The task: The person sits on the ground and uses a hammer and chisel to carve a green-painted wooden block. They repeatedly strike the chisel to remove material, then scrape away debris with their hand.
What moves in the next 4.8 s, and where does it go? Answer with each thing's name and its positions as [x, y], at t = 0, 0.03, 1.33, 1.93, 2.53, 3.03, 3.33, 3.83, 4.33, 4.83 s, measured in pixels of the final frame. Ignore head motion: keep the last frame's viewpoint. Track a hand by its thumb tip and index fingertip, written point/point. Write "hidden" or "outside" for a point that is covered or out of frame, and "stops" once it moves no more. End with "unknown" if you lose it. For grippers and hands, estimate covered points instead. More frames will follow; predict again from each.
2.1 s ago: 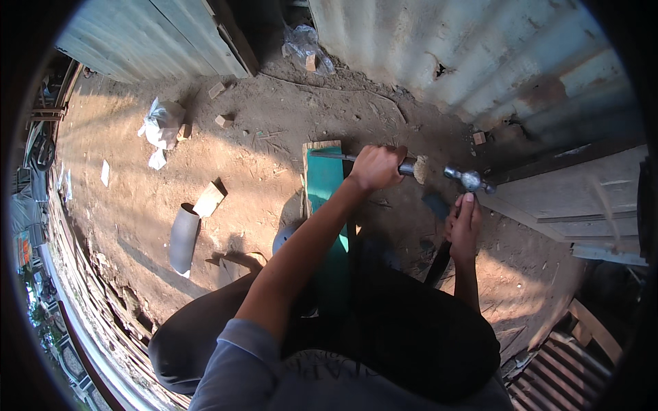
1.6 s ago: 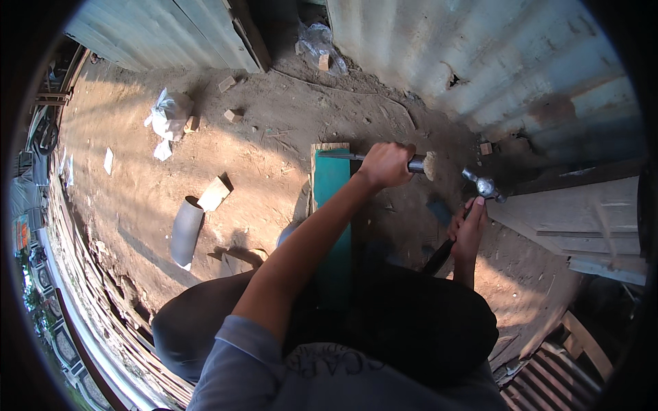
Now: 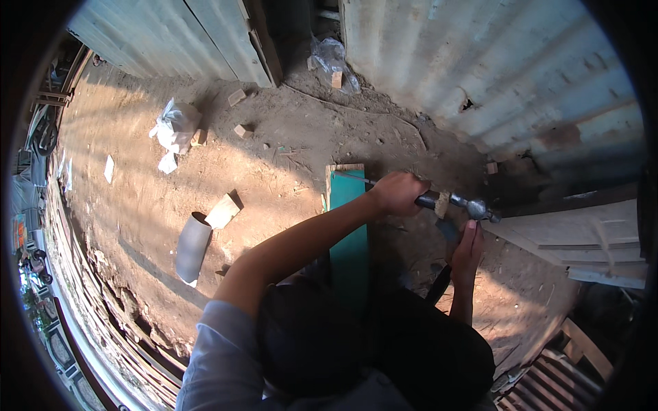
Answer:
ball-peen hammer with black handle: [476, 210] [479, 211] [497, 224] [488, 230] [482, 212] [473, 217] [477, 219] [497, 226] [468, 215] [466, 210]
right hand: [489, 224]/[477, 231] [486, 223]/[476, 232] [480, 229]/[469, 233] [497, 242]/[479, 245] [477, 221]/[469, 232] [472, 227]/[459, 238] [477, 227]/[463, 238] [484, 233]/[473, 241] [470, 225]/[462, 237] [460, 222]/[454, 235]

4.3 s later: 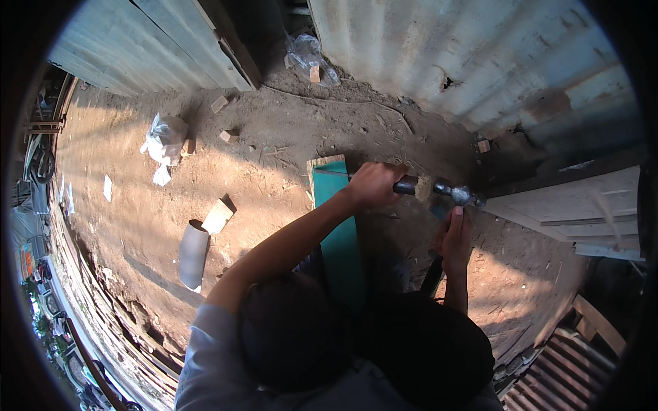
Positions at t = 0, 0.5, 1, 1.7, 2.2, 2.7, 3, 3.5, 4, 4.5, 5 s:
ball-peen hammer with black handle: [461, 196] [458, 192] [469, 202] [474, 206] [485, 204] [480, 205] [478, 205] [497, 207] [524, 215] [454, 195] [460, 195]
chisel with dark handle and frayed wooden end: [381, 182] [383, 182] [383, 193] [368, 200] [374, 190] [375, 203] [368, 194] [373, 184] [379, 178] stops
left hand: [399, 189]/[397, 178] [398, 192]/[397, 180] [392, 209]/[393, 195] [383, 217]/[388, 201] [385, 204]/[396, 186] [384, 219]/[397, 202] [383, 210]/[389, 192] [388, 197]/[391, 181] [393, 183]/[392, 174] stops
right hand: [463, 207]/[457, 220] [452, 205]/[449, 218] [468, 210]/[457, 222] [472, 214]/[460, 226] [483, 213]/[469, 224] [479, 214]/[466, 226] [477, 215]/[464, 227] [491, 216]/[475, 223] [500, 212]/[481, 218] [480, 208]/[468, 220] [455, 204]/[447, 219]

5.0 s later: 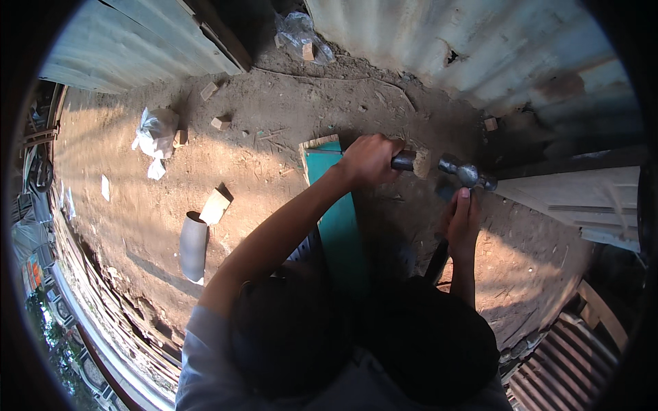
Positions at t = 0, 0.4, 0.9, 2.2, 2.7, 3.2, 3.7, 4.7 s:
ball-peen hammer with black handle: [468, 177] [476, 183] [493, 187] [474, 185] [480, 189] [439, 197] [481, 194] [461, 195]
chisel with dark handle and frayed wooden end: [375, 158] [380, 178] [377, 178] [349, 185] [376, 187] [361, 170] [374, 183] [373, 172]
left hand: [394, 167]/[393, 158] [392, 192]/[393, 180] [391, 194]/[395, 182] [368, 204]/[368, 189] [389, 205]/[394, 191] [379, 189]/[383, 169] [389, 202]/[393, 183] [392, 185]/[393, 171]
right hand: [463, 187]/[454, 202] [476, 193]/[463, 206] [490, 197]/[474, 206] [471, 197]/[458, 208] [477, 199]/[464, 212] [440, 212]/[441, 214] [477, 204]/[464, 215] [462, 207]/[454, 212]

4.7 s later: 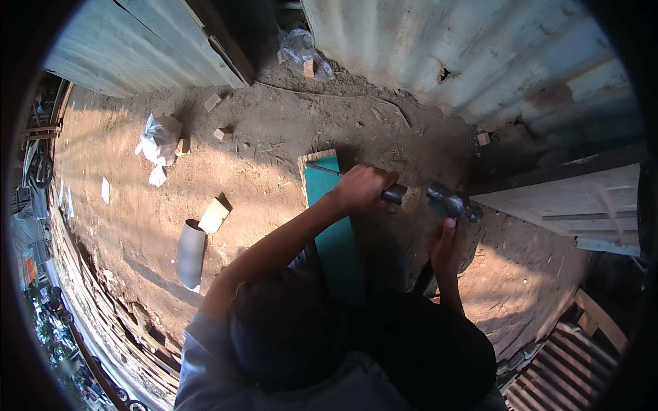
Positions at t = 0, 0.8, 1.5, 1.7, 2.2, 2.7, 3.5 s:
ball-peen hammer with black handle: [453, 207] [473, 212] [451, 201] [495, 205] [460, 202] [461, 203] [467, 205]
chisel with dark handle and frayed wooden end: [368, 185] [368, 193] [372, 182] [372, 177] [372, 192] [359, 206] [367, 198]
left hand: [387, 197]/[387, 184] [383, 208]/[384, 194] [388, 195]/[389, 181] [386, 190]/[388, 177] [385, 206]/[385, 193] [375, 227]/[378, 214] [380, 214]/[385, 202]
right hand: [454, 218]/[447, 223] [470, 222]/[456, 228] [452, 216]/[451, 223] [466, 213]/[459, 222] [455, 212]/[447, 224] [459, 212]/[449, 224] [464, 215]/[453, 227]

